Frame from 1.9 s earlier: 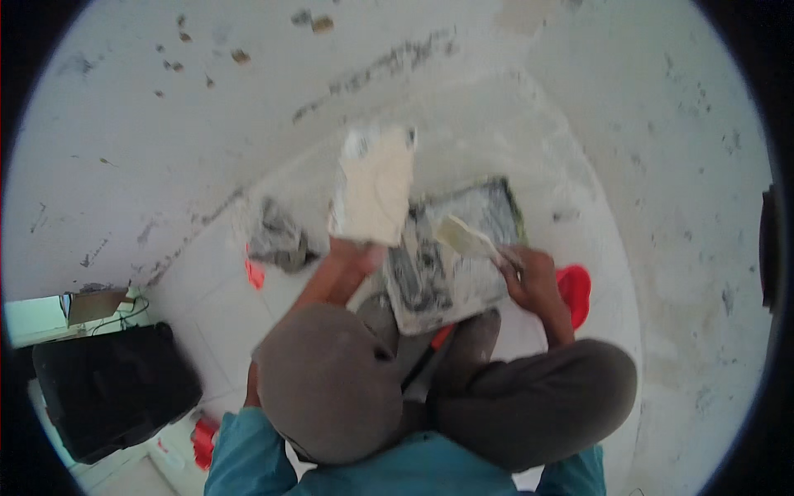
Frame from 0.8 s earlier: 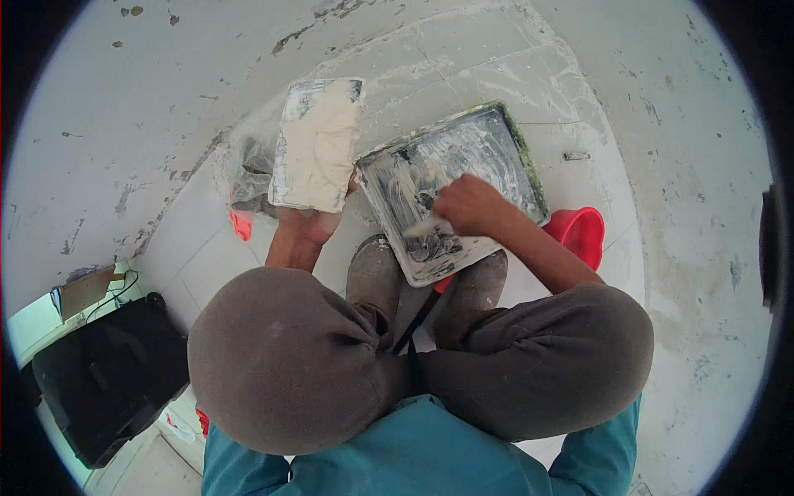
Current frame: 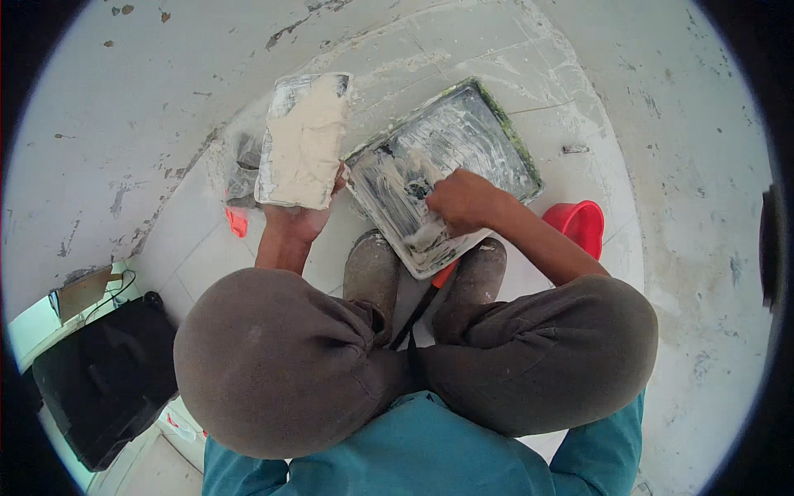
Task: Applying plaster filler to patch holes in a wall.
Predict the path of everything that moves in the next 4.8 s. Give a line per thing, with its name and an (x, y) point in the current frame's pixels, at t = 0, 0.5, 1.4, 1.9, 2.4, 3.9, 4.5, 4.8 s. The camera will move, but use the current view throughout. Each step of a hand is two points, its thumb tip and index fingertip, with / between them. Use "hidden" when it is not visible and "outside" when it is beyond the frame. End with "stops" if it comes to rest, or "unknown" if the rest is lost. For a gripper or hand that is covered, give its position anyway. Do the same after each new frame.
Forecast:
rectangular plastering trowel: (304, 140) (307, 138) (308, 139) (307, 137) (295, 137) (376, 82) (367, 80) (389, 96)
red-handled putty knife: (434, 229) (425, 244) (418, 244) (429, 246) (432, 249) (463, 91) (550, 107) (516, 82)
left hand: (281, 142)/(308, 133) (283, 139)/(311, 132) (286, 137)/(310, 130) (289, 140)/(311, 130) (270, 143)/(303, 126) (348, 86)/(385, 70) (329, 83)/(362, 70) (362, 80)/(405, 73)
right hand: (452, 223)/(445, 212) (443, 238)/(438, 227) (434, 236)/(434, 234) (447, 244)/(441, 231) (445, 248)/(446, 224) (506, 138)/(490, 92) (551, 142)/(541, 126) (521, 124)/(516, 110)

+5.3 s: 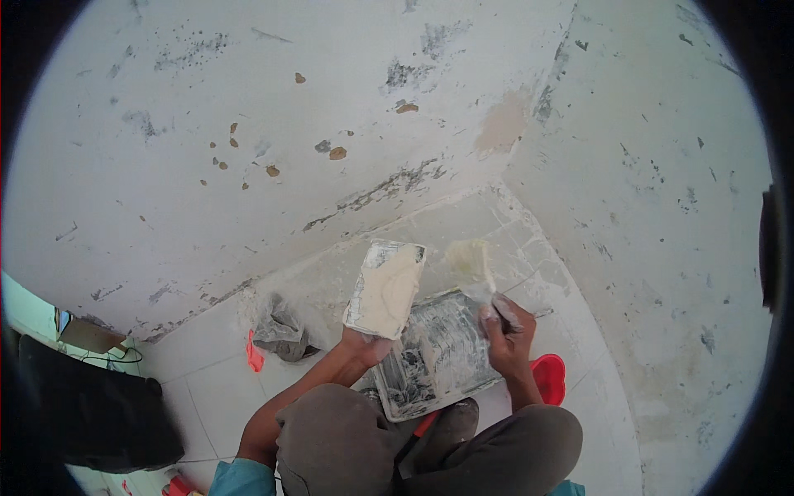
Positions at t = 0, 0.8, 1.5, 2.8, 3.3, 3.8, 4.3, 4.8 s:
rectangular plastering trowel: (385, 290) (385, 289) (391, 298) (371, 300) (357, 299) (343, 292) (334, 292) (326, 290)
red-handled putty knife: (484, 285) (479, 274) (460, 280) (448, 275) (432, 307) (427, 367) (402, 401) (414, 385)
left hand: (365, 285)/(390, 281) (368, 288)/(389, 285) (376, 296)/(395, 294) (354, 302)/(374, 300) (347, 303)/(362, 302) (337, 290)/(356, 285) (331, 288)/(352, 285) (323, 282)/(344, 283)
right hand: (482, 316)/(481, 298) (484, 304)/(489, 284) (467, 313)/(473, 292) (450, 307)/(452, 293) (454, 325)/(454, 311) (448, 375)/(445, 365) (415, 399)/(411, 392) (424, 388)/(425, 375)

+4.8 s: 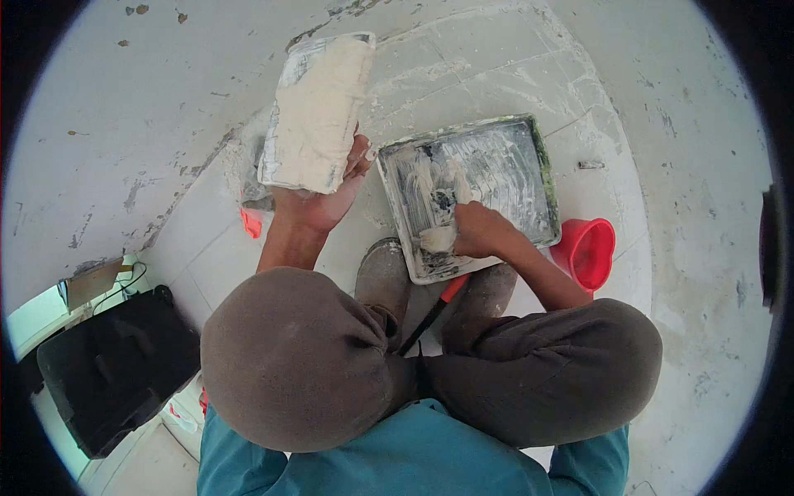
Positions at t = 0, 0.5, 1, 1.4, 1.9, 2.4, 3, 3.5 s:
rectangular plastering trowel: (318, 114) (322, 115) (335, 125) (340, 124) (328, 123) (425, 54) (380, 53) (360, 68)
red-handled putty knife: (447, 237) (441, 252) (425, 230) (440, 234) (457, 236) (592, 85) (565, 131) (451, 228)
left hand: (310, 102)/(346, 99) (307, 112)/(343, 102) (323, 127)/(353, 118) (325, 123)/(352, 121) (319, 124)/(346, 122) (395, 53)/(430, 55) (360, 55)/(397, 48) (340, 83)/(366, 64)
right hand: (459, 241)/(460, 223) (453, 257)/(456, 244) (448, 234)/(443, 225) (457, 232)/(457, 213) (484, 232)/(481, 231) (592, 136)/(605, 101) (566, 169)/(574, 140) (467, 235)/(456, 225)

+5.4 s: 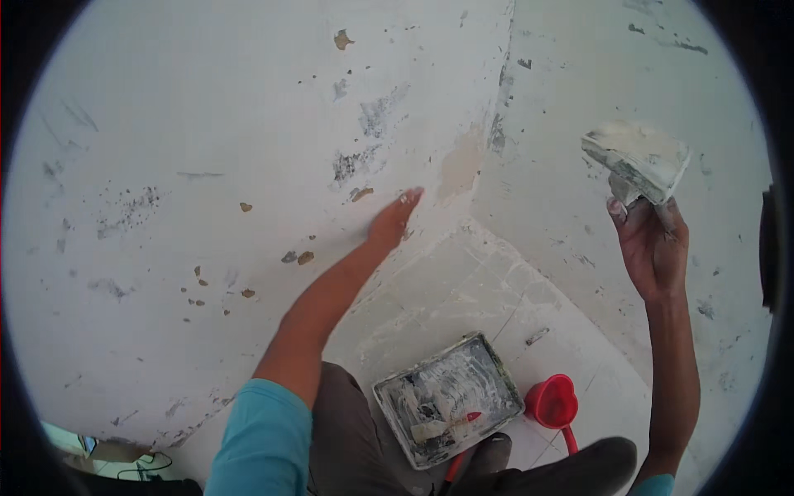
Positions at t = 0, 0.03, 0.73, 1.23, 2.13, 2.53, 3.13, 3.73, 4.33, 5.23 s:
rectangular plastering trowel: (636, 160) (637, 160) (563, 277) (516, 269) (435, 235) hidden hidden (344, 273) (332, 271) (327, 271)
red-handled putty knife: (444, 427) (444, 427) (444, 427) (444, 427) (445, 427) (432, 380) (447, 428) (452, 253) (392, 222) (389, 242)
left hand: (415, 231)/(425, 200) (421, 237)/(433, 205) (434, 221)/(447, 198) (490, 317)/(494, 289) (455, 247)/(468, 232) (451, 236)/(466, 226) (433, 224)/(449, 214) (331, 311)/(316, 268) (323, 306)/(305, 268) (319, 301)/(307, 269)
right hand: (669, 198)/(642, 167) (667, 193)/(640, 162) (580, 297)/(563, 269) (520, 292)/(525, 266) (462, 419)/(462, 416) (438, 387)/(442, 389) (466, 422)/(466, 419) (455, 272)/(447, 269) (384, 248)/(392, 234) (400, 271)/(398, 244)

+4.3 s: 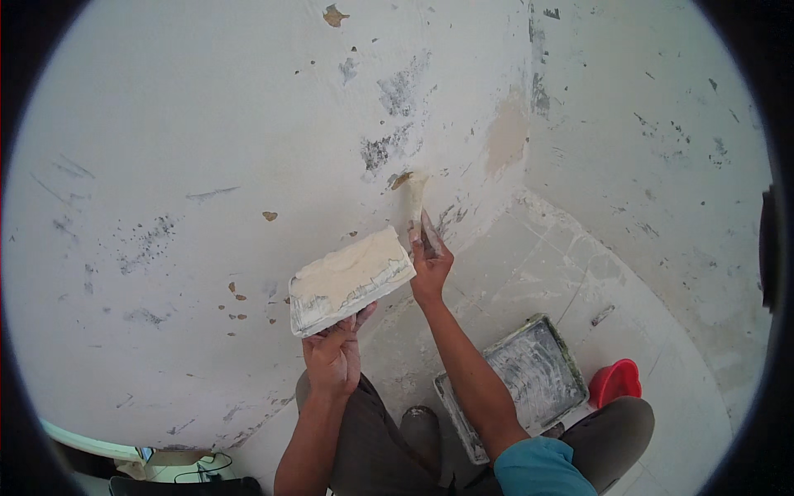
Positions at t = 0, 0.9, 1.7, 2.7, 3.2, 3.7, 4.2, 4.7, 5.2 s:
rectangular plastering trowel: (350, 281) (346, 281) (352, 277) (369, 274) (367, 271) (355, 273) (345, 276) (347, 277) (359, 280)
red-handled putty knife: (417, 208) (419, 228) (479, 209) (472, 165) (477, 179) (492, 225) (404, 292) (477, 225) (451, 335)
left hand: (345, 323)/(320, 282) (340, 316)/(324, 282) (347, 310)/(331, 277) (365, 307)/(347, 270) (364, 305)/(349, 271) (353, 310)/(334, 272) (345, 311)/(326, 275) (344, 314)/(328, 276) (352, 314)/(334, 275)
right hand: (413, 238)/(419, 220) (434, 259)/(426, 232) (472, 231)/(465, 232) (478, 195)/(477, 175) (478, 204)/(480, 193) (478, 247)/(481, 241) (419, 310)/(413, 297) (474, 253)/(475, 249) (460, 345)/(456, 336)

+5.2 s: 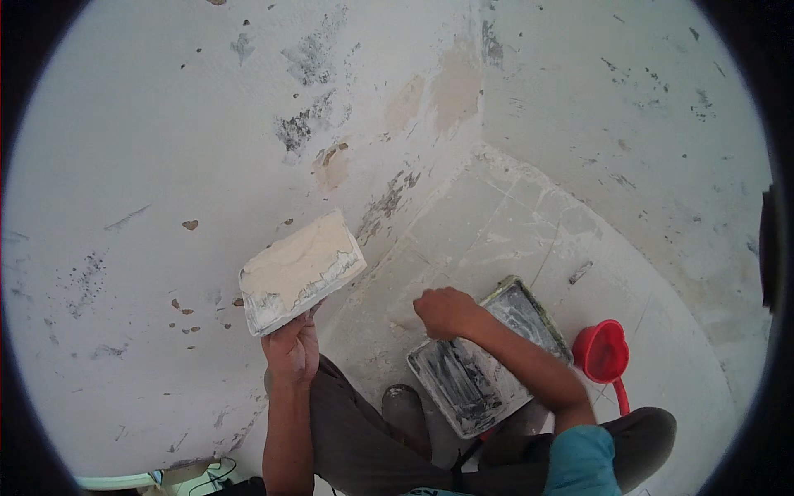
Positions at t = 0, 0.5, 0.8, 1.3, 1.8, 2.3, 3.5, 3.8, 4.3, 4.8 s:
rectangular plastering trowel: (300, 273) (267, 279) (265, 282) (252, 283) (287, 271) (338, 248) (436, 154) (437, 161) (439, 120) (431, 105)
red-handled putty knife: (409, 320) (455, 394) (468, 377) (481, 350) stops
left hand: (298, 311)/(274, 271) (274, 316)/(250, 281) (269, 320)/(251, 287) (260, 326)/(241, 287) (285, 311)/(262, 272) (343, 289)/(309, 256) (244, 191)/(223, 163) (280, 183)/(215, 146) (291, 184)/(207, 150) (291, 184)/(206, 151)
right hand: (429, 319)/(425, 310) (469, 381)/(468, 378) (459, 340)/(461, 338) (363, 211)/(390, 201) (400, 221)/(412, 218) (393, 272)/(377, 245) (456, 151)/(441, 138) (454, 160)/(443, 145) (455, 117)/(445, 105) (445, 92)/(436, 96)

